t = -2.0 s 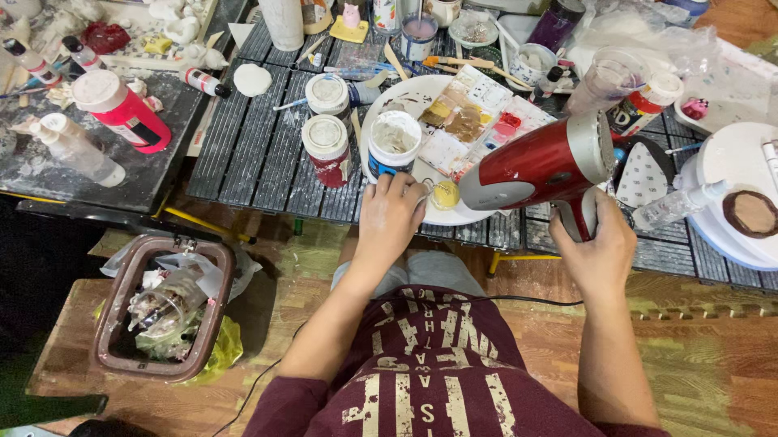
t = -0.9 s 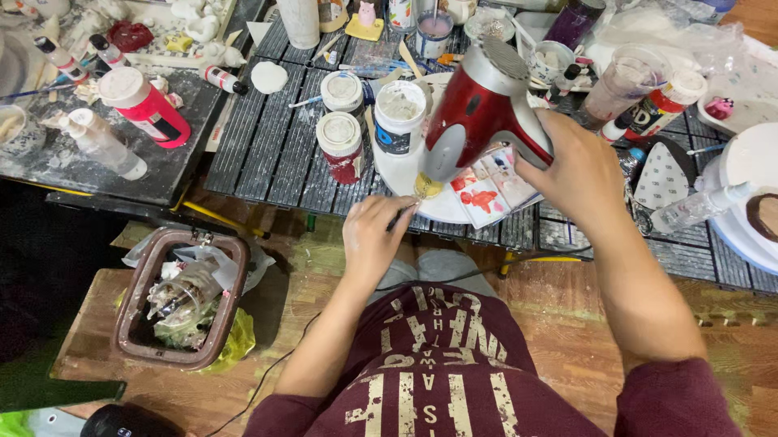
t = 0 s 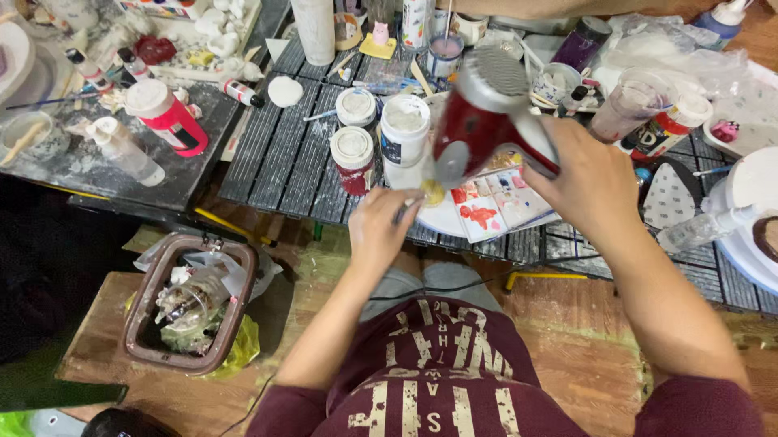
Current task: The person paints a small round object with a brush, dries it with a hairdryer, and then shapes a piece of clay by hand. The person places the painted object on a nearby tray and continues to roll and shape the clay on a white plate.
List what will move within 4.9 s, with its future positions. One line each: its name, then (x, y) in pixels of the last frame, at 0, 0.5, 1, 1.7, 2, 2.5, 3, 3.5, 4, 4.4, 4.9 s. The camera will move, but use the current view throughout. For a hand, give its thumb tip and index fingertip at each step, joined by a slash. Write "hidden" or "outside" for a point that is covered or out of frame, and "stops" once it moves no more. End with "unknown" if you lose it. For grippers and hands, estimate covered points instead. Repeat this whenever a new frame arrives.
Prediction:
red and silver hairdryer: (481, 119) (469, 193) (441, 188) (492, 118) (487, 119) (505, 117) (248, 135) (284, 136) (320, 139) stops
yellow macaron keychain: (432, 192) hidden hidden (432, 190) (433, 191) (476, 193) (526, 195) stops
round white turntable plate: (459, 165) (459, 165) (459, 165) (459, 165) (459, 165) (459, 165) (459, 165) (459, 165) (459, 165) (491, 159) (496, 159)
left hand: (421, 206)/(418, 197) (430, 163)/(428, 155) (417, 161)/(424, 149) (415, 189)/(411, 181) (418, 199)/(413, 194) (460, 236)/(451, 202) (309, 180)/(307, 182) (314, 167)/(300, 175) (362, 193)/(356, 186) (413, 215)/(410, 207) (425, 222)/(390, 189)
right hand: (521, 171)/(540, 121) (509, 211)/(517, 172) (518, 185)/(491, 162) (527, 166)/(542, 126) (519, 167)/(534, 121) (498, 201)/(541, 150) (425, 230)/(436, 193) (554, 231)/(592, 218) (627, 255)/(652, 252) (541, 261)/(545, 234) (603, 241)/(607, 221)

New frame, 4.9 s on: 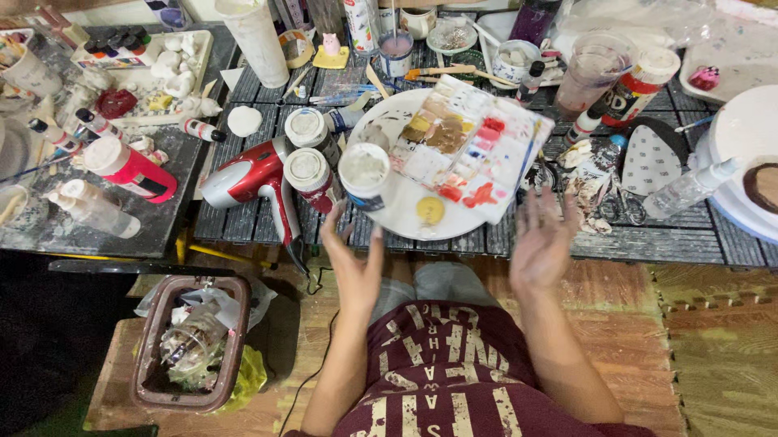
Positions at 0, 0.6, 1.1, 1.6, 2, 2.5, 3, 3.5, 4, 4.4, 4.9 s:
white paint jar with blue 5D label: (366, 177) (415, 202) (410, 203) (413, 205) (414, 199) (421, 203) (435, 220) (432, 204) (428, 201) (423, 196) (419, 188)
black jar lid: (539, 178) (539, 178) (539, 178) (539, 178) (539, 178) (526, 188) (468, 208) (479, 191) (475, 192) (471, 190) (454, 165)
thin blue paintbrush: (529, 148) (544, 194) (569, 143) (612, 53) stops
left hand: (380, 230)/(337, 205) (433, 234)/(383, 200) (432, 230)/(381, 193) (437, 224)/(389, 188) (437, 216)/(386, 181) (436, 228)/(398, 183) (439, 248)/(433, 186) (445, 240)/(405, 161) (417, 201)/(399, 174) (401, 186)/(403, 165) (425, 207)/(383, 172)
right hand: (566, 214)/(570, 192) (541, 215)/(560, 215) (672, 189)/(665, 196) (630, 43)/outside (513, 200)/(553, 142) (507, 216)/(576, 144) (471, 245)/(464, 175) (472, 205)/(474, 153) (479, 187)/(463, 150) (470, 200)/(460, 142) (466, 135)/(437, 141)

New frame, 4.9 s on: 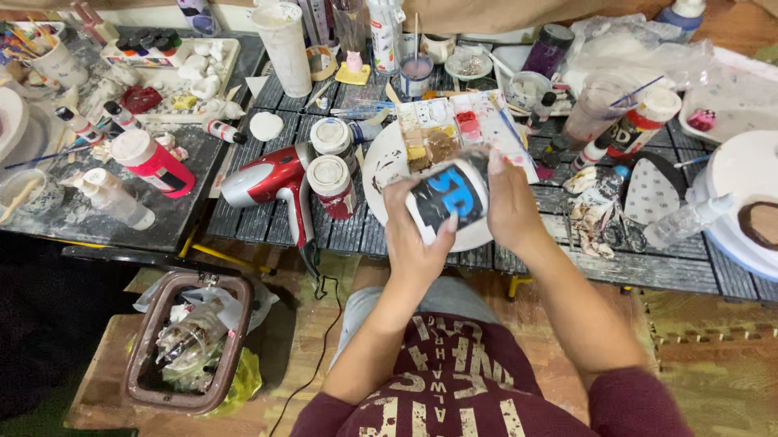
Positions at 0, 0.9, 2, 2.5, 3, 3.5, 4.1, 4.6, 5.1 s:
yellow macaron keychain: (494, 197) (494, 197) (494, 197) (494, 197) (494, 197) (493, 198) (491, 197) (476, 200) (450, 217)
white paint jar with blue 5D label: (446, 198) (465, 220) (548, 191) stops
black jar lid: (481, 178) (504, 205) (558, 177) stops
left hand: (453, 216)/(414, 179) (471, 244)/(443, 200) (421, 206)/(414, 174) (408, 201)/(376, 166) (436, 217)/(424, 191) (462, 223)/(453, 195) (455, 223)/(450, 198) (430, 182)/(463, 164) (425, 184)/(458, 157)
right hand: (498, 150)/(465, 154) (521, 208)/(501, 178) (554, 196)/(591, 171) (482, 217)/(520, 185) (502, 215)/(526, 198) (504, 225)/(514, 219) (510, 176)/(510, 176) (496, 163)/(494, 163) (469, 176)/(472, 176)

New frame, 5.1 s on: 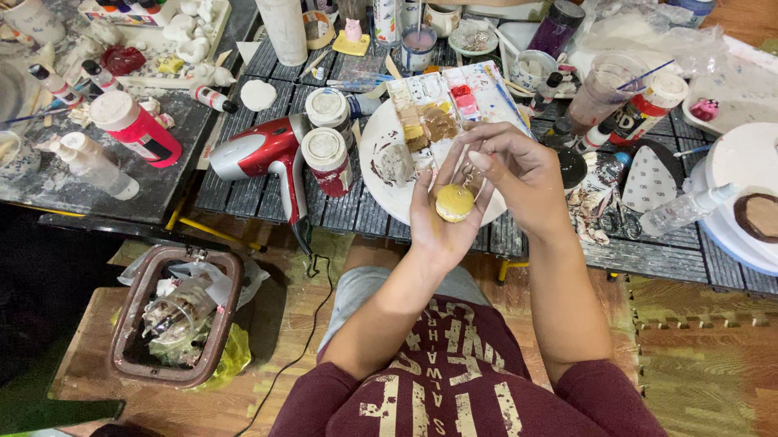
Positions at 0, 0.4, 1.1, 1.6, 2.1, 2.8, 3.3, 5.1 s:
yellow macaron keychain: (455, 202) (456, 194) (505, 173) (501, 193) (480, 198) (480, 193) (479, 191) (473, 195)
thin blue paintbrush: (644, 75) (644, 75) (644, 75) (644, 75) (644, 75) (644, 75) (644, 75) (628, 61)
left hand: (427, 168)/(463, 142) (426, 169)/(461, 141) (464, 169)/(477, 144) (506, 180)/(513, 166) (488, 183)/(485, 176) (464, 186)/(463, 177) stops
right hand: (477, 161)/(479, 160) (481, 141)/(483, 139) (521, 147)/(527, 147) (512, 169)/(518, 162) (516, 191)/(527, 175) (460, 214)/(499, 183) (464, 214)/(508, 169) (672, 36)/(678, 35)

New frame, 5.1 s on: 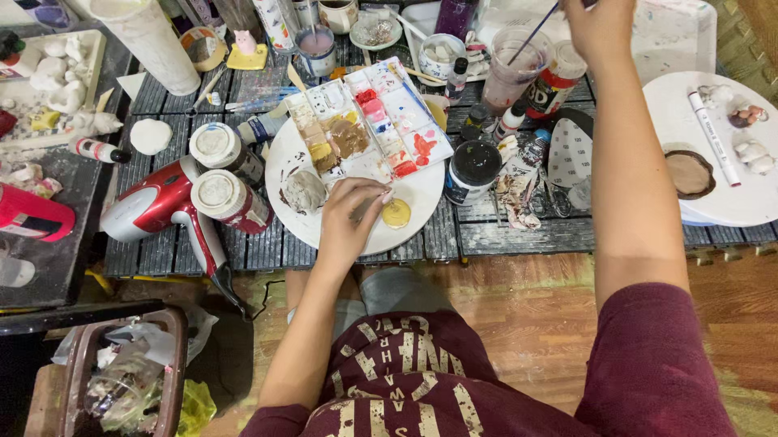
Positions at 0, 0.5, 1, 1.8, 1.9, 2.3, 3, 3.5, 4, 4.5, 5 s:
thin blue paintbrush: (534, 33) (548, 16) (539, 39) (538, 166) (567, 147) (615, 150) (362, 118) (363, 140) (364, 120) (353, 121) (352, 121)
left hand: (384, 201)/(385, 191) (381, 201)/(382, 191) (382, 203)/(382, 193) (381, 208)/(381, 198) (378, 208)/(378, 198) (370, 226)/(369, 215) stops
right hand: (570, 1)/outside outside (558, 21)/(562, 15) (545, 162)/(544, 163) (550, 160)/(550, 161) (599, 139)/(597, 141) (357, 122)/(360, 120) (358, 146)/(361, 138) (358, 124)/(362, 121) (352, 119)/(360, 116) (352, 119)/(357, 115)

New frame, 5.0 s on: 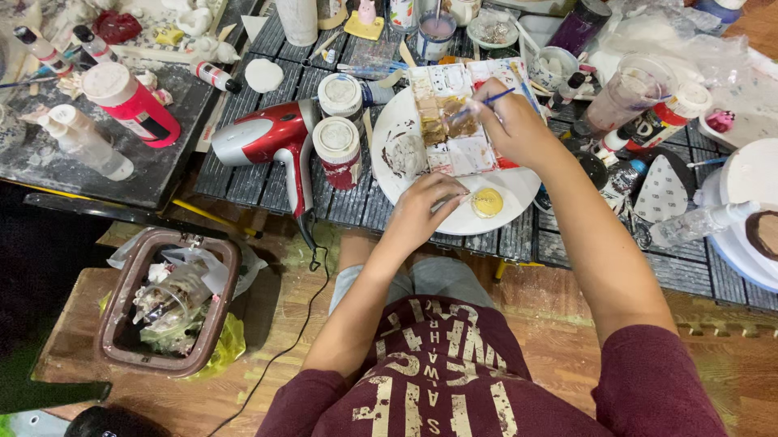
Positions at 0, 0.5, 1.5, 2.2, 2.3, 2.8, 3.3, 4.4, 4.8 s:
thin blue paintbrush: (481, 103) (479, 105) (478, 103) (487, 92) (486, 93) (586, 107) (574, 237) (552, 248) (561, 259)
left hand: (460, 202)/(460, 192) (461, 201)/(461, 193) (459, 200)/(459, 192) (458, 201)/(458, 193) (458, 201)/(458, 193) (455, 200)/(457, 191) (466, 192)/(468, 185) (482, 226)/(478, 177) (484, 222)/(482, 186)
right hand: (479, 102)/(483, 100) (477, 106)/(479, 101) (473, 101)/(483, 104) (481, 86)/(493, 94) (482, 88)/(492, 96) (592, 94)/(570, 103) (582, 227)/(585, 235) (552, 245)/(555, 249) (562, 255)/(562, 257)

